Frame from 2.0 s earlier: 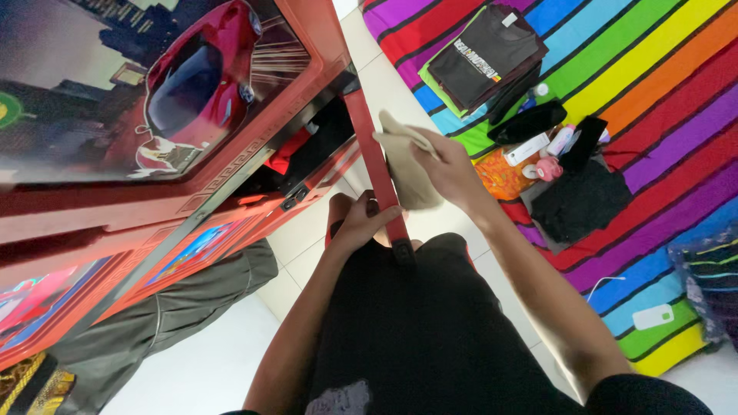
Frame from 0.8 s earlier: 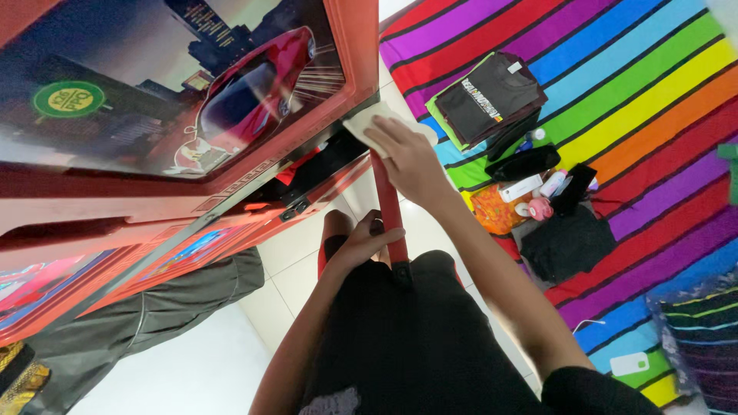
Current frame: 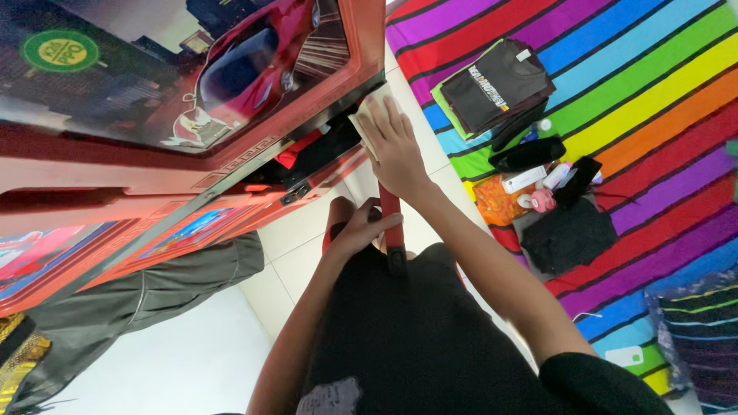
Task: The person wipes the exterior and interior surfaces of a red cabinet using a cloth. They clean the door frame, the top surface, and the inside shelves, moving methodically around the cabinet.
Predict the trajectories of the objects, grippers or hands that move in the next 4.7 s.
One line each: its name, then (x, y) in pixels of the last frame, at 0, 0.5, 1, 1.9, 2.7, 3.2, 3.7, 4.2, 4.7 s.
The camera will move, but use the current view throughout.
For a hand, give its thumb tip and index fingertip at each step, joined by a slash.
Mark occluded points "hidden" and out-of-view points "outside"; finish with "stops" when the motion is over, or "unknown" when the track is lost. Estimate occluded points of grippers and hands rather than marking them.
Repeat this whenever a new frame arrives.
beige cleaning cloth: (372, 115) (379, 140) (410, 169) (396, 177) (390, 134) (396, 210) (387, 143) (392, 190) (391, 175)
right hand: (365, 145)/(359, 117) (371, 172)/(365, 146) (413, 160)/(407, 139) (395, 199)/(385, 173) (384, 124)/(390, 122) (386, 202)/(394, 202) (379, 132)/(390, 134) (384, 181)/(394, 179) (381, 165)/(392, 170)

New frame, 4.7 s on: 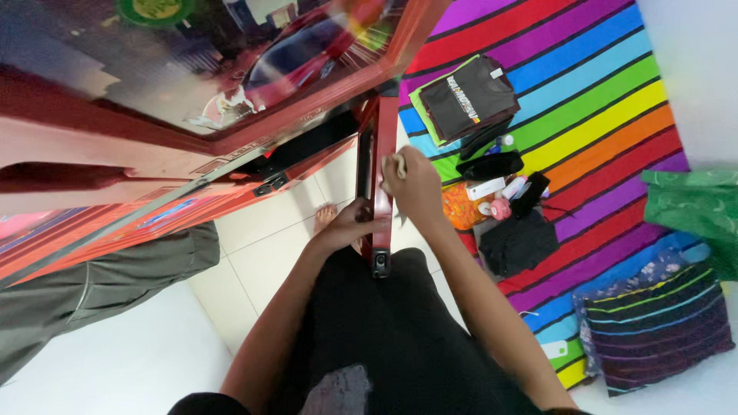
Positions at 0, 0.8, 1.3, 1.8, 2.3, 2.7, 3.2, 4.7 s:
beige cleaning cloth: (397, 169) (394, 178) (402, 137) (388, 243) (390, 206) (387, 234) (383, 261) (380, 239)
red cabinet door with blue car picture: (378, 176) (375, 184) (373, 191) (373, 179) (372, 174) (372, 169) (370, 174) (383, 176)
left hand: (388, 223)/(381, 208) (377, 247)/(377, 213) (377, 252)/(374, 209) (358, 254)/(378, 214) (358, 255)/(371, 208) (353, 248)/(373, 210) (357, 247)/(375, 213) (356, 237)/(379, 219)
right hand: (388, 159)/(398, 164) (385, 167)/(396, 172) (395, 126)/(407, 133) (375, 231)/(389, 233) (380, 193)/(388, 192) (375, 217)/(388, 226) (371, 247)/(379, 250) (370, 228)/(375, 222)

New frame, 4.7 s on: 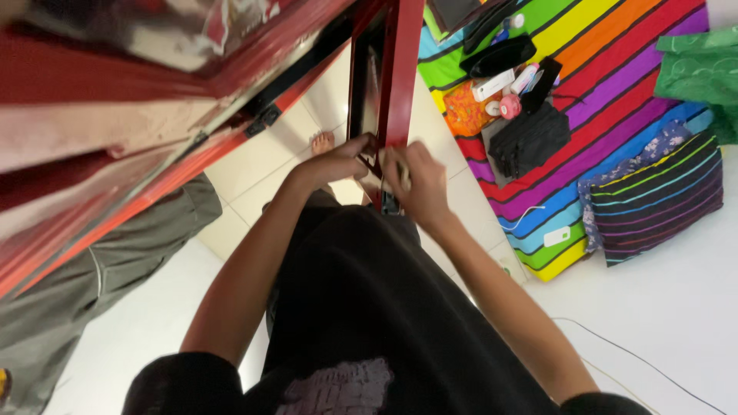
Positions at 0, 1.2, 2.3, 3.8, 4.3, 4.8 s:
beige cleaning cloth: (398, 172) (433, 20) (420, 47) (416, 6) (418, 211) (463, 226)
red cabinet door with blue car picture: (386, 98) (396, 113) (392, 115) (396, 113) (380, 125) (384, 132)
left hand: (364, 173)/(386, 149) (386, 163)/(396, 160) (387, 69)/(390, 110) (312, 106)/(316, 125) (376, 92)/(369, 89) (395, 138)/(367, 114)
right hand: (385, 161)/(391, 153) (423, 2)/(438, 13) (410, 28)/(427, 40) outside (406, 199)/(416, 200) (476, 201)/(471, 213)

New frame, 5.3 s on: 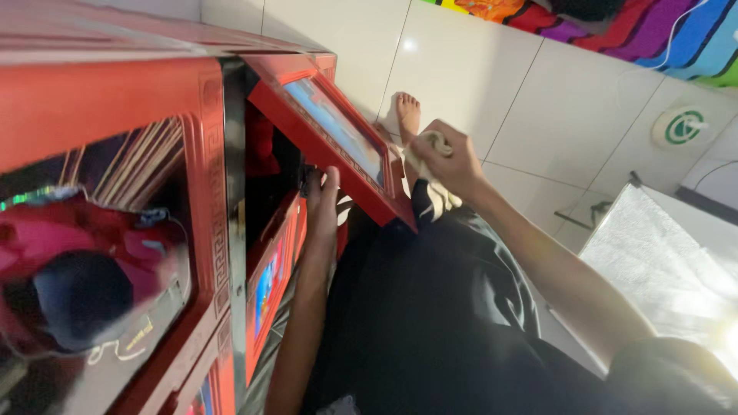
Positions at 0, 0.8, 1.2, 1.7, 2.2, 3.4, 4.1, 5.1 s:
beige cleaning cloth: (431, 171) (349, 150) (337, 118) (308, 83) (342, 80) (423, 202) (404, 201) (385, 205)
red cabinet door with blue car picture: (336, 136) (345, 142) (360, 128) (366, 101) (366, 78) (368, 99) (380, 130) (324, 230)
left hand: (330, 172)/(327, 161) (295, 166)/(312, 154) (307, 147)/(287, 141) (365, 130)/(336, 102) (375, 120)/(354, 97) (353, 123)/(350, 105) (359, 135)/(356, 120) (326, 153)/(325, 140)
right hand: (412, 144)/(415, 151) (324, 134)/(331, 141) (323, 104)/(326, 112) (298, 75)/(307, 78) (337, 76)/(344, 76) (408, 190)/(414, 199) (391, 184)/(392, 177) (384, 213)/(370, 202)

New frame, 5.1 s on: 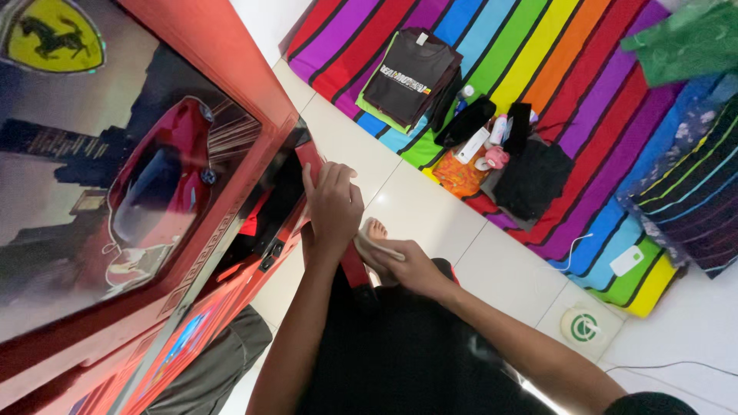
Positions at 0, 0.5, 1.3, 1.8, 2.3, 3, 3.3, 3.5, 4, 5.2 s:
beige cleaning cloth: (375, 250) (369, 217) (373, 254) (408, 223) (412, 224) (388, 250) (392, 233) (383, 209) (378, 251) (366, 229)
red cabinet door with blue car picture: (337, 221) (341, 225) (345, 225) (357, 219) (357, 219) (357, 219) (357, 219) (356, 230) (350, 228) (360, 219)
left hand: (350, 184)/(354, 174) (353, 182)/(356, 177) (353, 184)/(358, 181) (387, 223)/(375, 213) (392, 211)/(386, 200) (366, 202)/(368, 203) (368, 205)/(360, 189) (365, 218)/(349, 182) (353, 221)/(346, 189) (361, 217)/(356, 191)
right hand: (372, 254)/(362, 246) (352, 219)/(345, 204) (372, 266)/(368, 262) (413, 218)/(406, 210) (424, 214)/(407, 215) (404, 222)/(384, 216) (406, 211)/(384, 205) (393, 198)/(375, 200) (378, 241)/(363, 241) (362, 216)/(356, 234)

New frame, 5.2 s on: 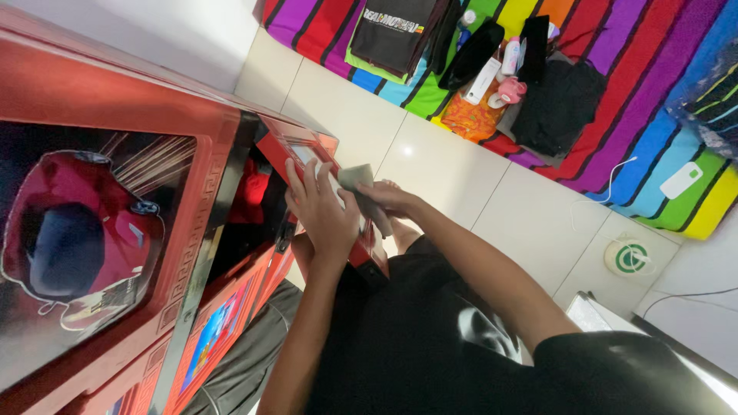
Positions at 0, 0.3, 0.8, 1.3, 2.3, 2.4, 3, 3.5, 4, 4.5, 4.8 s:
beige cleaning cloth: (362, 194) (353, 196) (353, 179) (356, 202) (316, 115) (291, 128) (301, 139) (338, 219) (289, 155) (359, 214) (287, 154)
red cabinet door with blue car picture: (329, 201) (327, 199) (329, 195) (327, 195) (343, 195) (344, 197) (342, 201) (324, 186) (337, 200) (339, 187) (332, 207)
left hand: (341, 191)/(329, 165) (338, 190)/(328, 164) (342, 192)/(328, 165) (344, 192)/(329, 167) (348, 177)/(313, 155) (342, 181)/(304, 161) (355, 213)/(309, 190) (347, 221)/(346, 203) (364, 214)/(341, 185) (369, 219)/(337, 187) (385, 224)/(345, 196)
right hand: (354, 182)/(354, 201) (348, 200)/(352, 223) (350, 174)/(347, 192) (352, 197)/(347, 207) (319, 136)/(307, 139) (307, 147)/(294, 132) (315, 164)/(304, 136) (360, 242)/(325, 215) (311, 176)/(274, 149) (380, 234)/(356, 206) (312, 178)/(280, 149)

